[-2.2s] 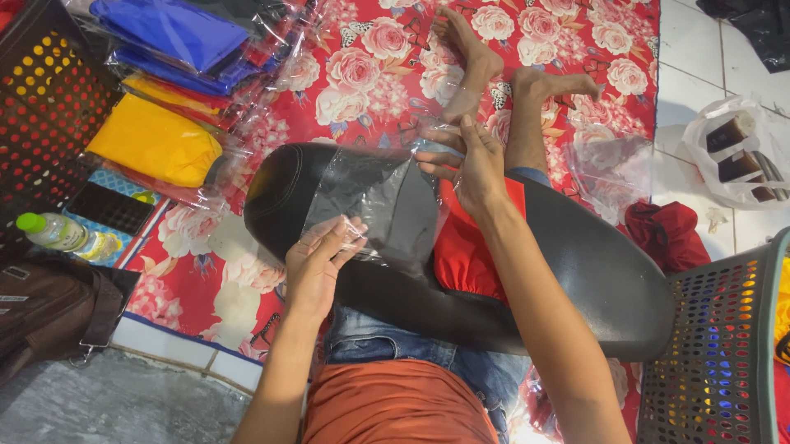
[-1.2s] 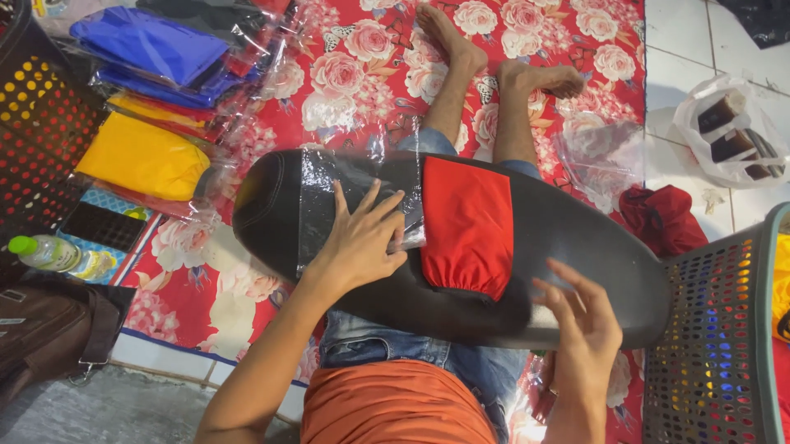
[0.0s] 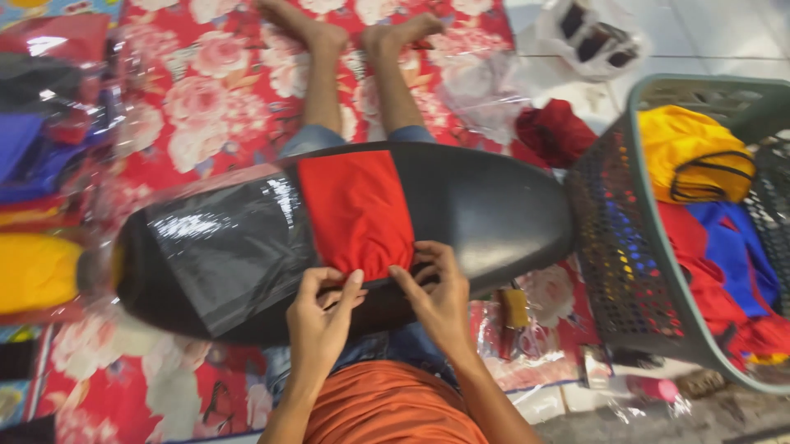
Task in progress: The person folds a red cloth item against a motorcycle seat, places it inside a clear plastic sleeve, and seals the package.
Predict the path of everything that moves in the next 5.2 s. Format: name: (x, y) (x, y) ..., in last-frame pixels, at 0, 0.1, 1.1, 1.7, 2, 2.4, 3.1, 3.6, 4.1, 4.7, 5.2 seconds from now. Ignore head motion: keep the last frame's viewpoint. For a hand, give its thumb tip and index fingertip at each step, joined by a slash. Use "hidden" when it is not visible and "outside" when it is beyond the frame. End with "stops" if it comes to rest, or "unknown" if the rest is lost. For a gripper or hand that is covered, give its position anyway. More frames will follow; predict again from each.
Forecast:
folded red cloth cover: (357, 215) (356, 215) (403, 235) (391, 215) stops
clear plastic sleeve: (228, 250) (228, 250) (228, 250) (241, 238) (243, 240) (250, 262) (436, 302) (530, 342) (516, 310) (528, 294) (538, 281)
left hand: (357, 276)/(344, 281) (358, 271)/(347, 289) (381, 294)/(363, 314) (219, 281)/(179, 293) (222, 284)/(216, 278) (307, 329)/(316, 300) (406, 413)/(383, 295) (501, 343)/(492, 339) (506, 338)/(493, 316) (498, 338)/(479, 315) (505, 339)/(487, 323)
right hand: (393, 268)/(415, 248) (392, 270)/(415, 250) (435, 273)/(437, 269) (464, 282)/(485, 265) (480, 283)/(502, 269) (446, 345)/(391, 296) (553, 312)/(546, 291) (595, 329)/(589, 317) (558, 247)/(554, 246) (546, 237)/(548, 234) (547, 291)/(551, 280)

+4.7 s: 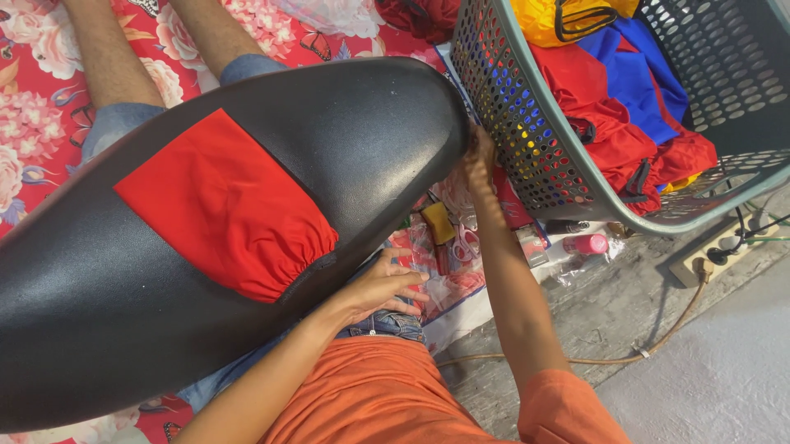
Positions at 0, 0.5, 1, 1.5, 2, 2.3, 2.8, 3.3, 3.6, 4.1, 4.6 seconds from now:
clear plastic sleeve: (459, 206) (467, 191) stops
clear plastic sleeve: (454, 259) (454, 259) (454, 259) (454, 259) (454, 259) (454, 259) (463, 253) (470, 254) (464, 251) (460, 231) (462, 240)
left hand: (426, 277)/(407, 253) (432, 276)/(416, 259) (435, 275)/(421, 260) (435, 276)/(423, 262) (432, 278)/(425, 266) (430, 282)/(425, 268) (429, 280)/(423, 266) (428, 280)/(423, 267) (431, 284)/(429, 272) (429, 285)/(420, 258) (435, 296)/(415, 222)
right hand: (459, 134)/(461, 130) (480, 188)/(480, 175) (483, 198)/(498, 194) (476, 193)/(503, 189) (466, 212)/(480, 191) (471, 212)/(477, 198) (476, 231)/(479, 218) (537, 235)/(536, 224) (539, 231)/(518, 231) (572, 186)/(563, 199) (589, 185)/(572, 196)

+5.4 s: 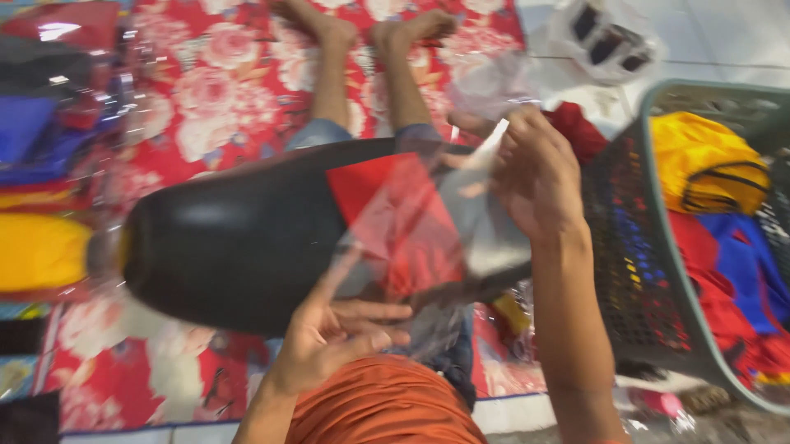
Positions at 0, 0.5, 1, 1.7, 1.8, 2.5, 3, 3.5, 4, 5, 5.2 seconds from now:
clear plastic sleeve: (426, 234) (238, 245) (212, 238) (221, 252) (222, 252) (242, 260) (258, 265) (271, 262) (276, 255) (251, 260) (226, 252)
left hand: (383, 341)/(358, 250) (248, 294)/(228, 255) (247, 291)/(222, 262) (209, 310)/(188, 275) (207, 312)/(184, 275) (225, 337)/(222, 302) (234, 346)/(234, 312) (246, 348)/(250, 304) (250, 345)/(252, 304) (224, 332)/(211, 275) (202, 313)/(168, 258)
right hand: (510, 123)/(513, 150) (258, 115)/(270, 125) (271, 243)/(270, 204) (312, 340)/(320, 287) (313, 344)/(322, 289) (330, 392)/(328, 369) (345, 359)/(354, 368) (354, 351)/(338, 348) (354, 316)/(354, 318) (318, 305)/(309, 284) (283, 286)/(280, 247)

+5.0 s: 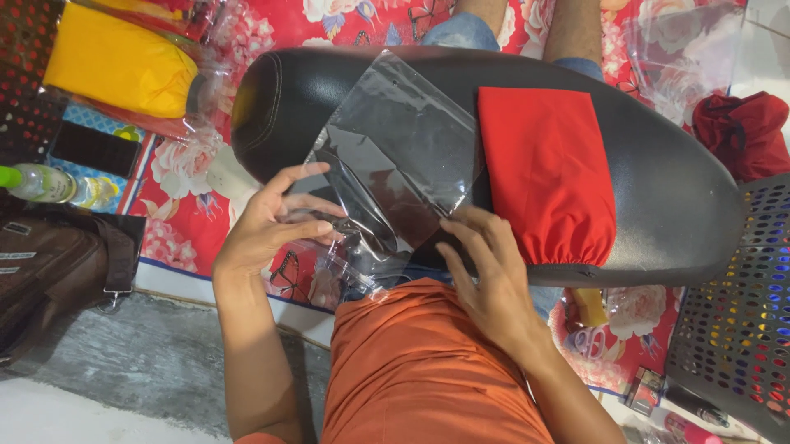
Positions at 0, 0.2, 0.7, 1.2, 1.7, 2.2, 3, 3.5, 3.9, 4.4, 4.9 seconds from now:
folded red cloth cover: (547, 175) (547, 175) (547, 175) (547, 175) (539, 175) (545, 184) (552, 204) (560, 252) (531, 292) (531, 278) (529, 270)
clear plastic sleeve: (389, 170) (362, 152) (364, 125) (387, 131) (387, 131) (387, 131) (387, 131) (387, 131) (387, 131) (385, 123) (383, 119)
left hand: (328, 232)/(325, 167) (312, 206)/(289, 134) (374, 180)/(332, 134) (365, 175)/(289, 140) (541, 240)/(516, 240) (558, 233)/(534, 227) (550, 270)/(508, 289) (469, 192)/(511, 210) (496, 262)/(498, 258) (445, 218)/(441, 190) (394, 186)/(396, 173)
right hand: (443, 244)/(443, 220) (407, 209)/(419, 165) (508, 198)/(508, 179) (588, 236)/(628, 225) (586, 227)/(614, 218) (566, 239)/(606, 237) (562, 260)/(561, 250) (597, 308)/(602, 279) (596, 336)/(601, 301) (610, 319)/(599, 296) (601, 311)/(589, 295)

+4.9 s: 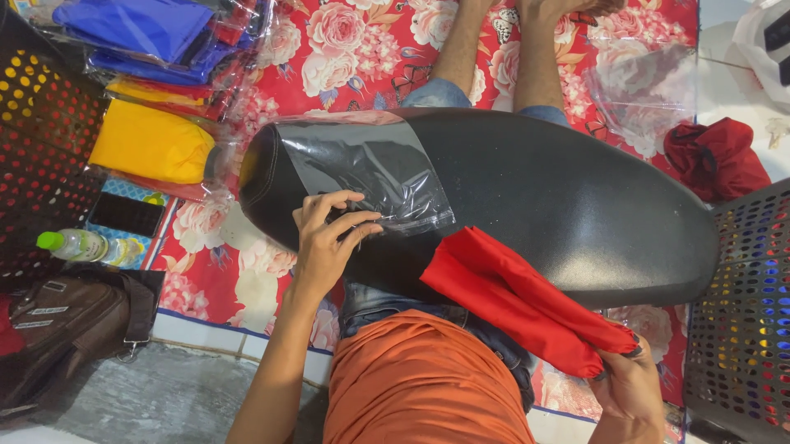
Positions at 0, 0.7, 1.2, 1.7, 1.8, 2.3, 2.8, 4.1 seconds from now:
folded red cloth cover: (522, 302) (492, 300) (496, 296) (489, 282) stops
clear plastic sleeve: (367, 173) (377, 177) (388, 179) (384, 171) (381, 171) (384, 168) stops
left hand: (378, 229)/(378, 217) (396, 231)/(397, 228) (401, 223)/(408, 221) (398, 218)/(406, 217) (399, 217)/(406, 215) (402, 219)/(406, 214) (401, 215)/(405, 214) (405, 211)/(401, 213)
right hand: (595, 338)/(583, 323) (560, 335)/(559, 314) (562, 340)/(566, 316) (551, 329)/(552, 308) (546, 328)/(544, 309) (544, 323)/(538, 300) (542, 329)/(540, 308) (540, 325)/(538, 308)

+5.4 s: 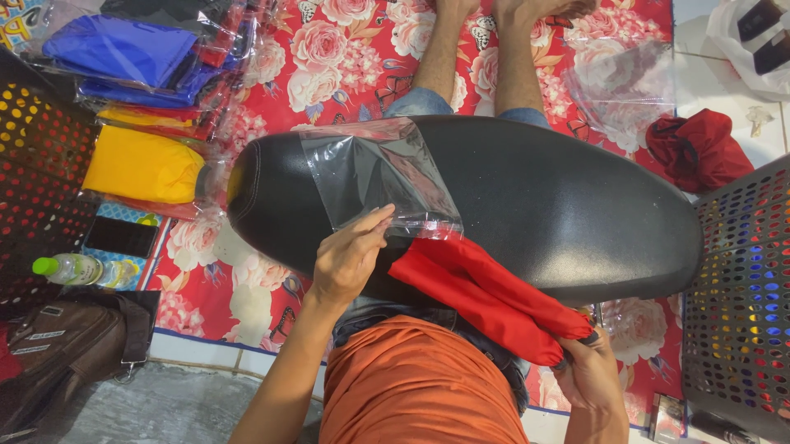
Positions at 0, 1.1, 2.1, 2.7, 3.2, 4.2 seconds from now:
folded red cloth cover: (488, 297) (477, 304) (473, 262) (464, 259) (472, 254) (460, 254)
left hand: (387, 224)/(384, 226) (388, 202)/(403, 209) (374, 208)/(410, 207) (375, 213)/(423, 218) (385, 223)/(434, 228) (417, 250)/(468, 255)
right hand: (551, 330)/(548, 312) (545, 337)/(551, 326) (523, 319)/(525, 294) (499, 316)/(503, 294) (511, 318)/(520, 290) (504, 321)/(509, 295)

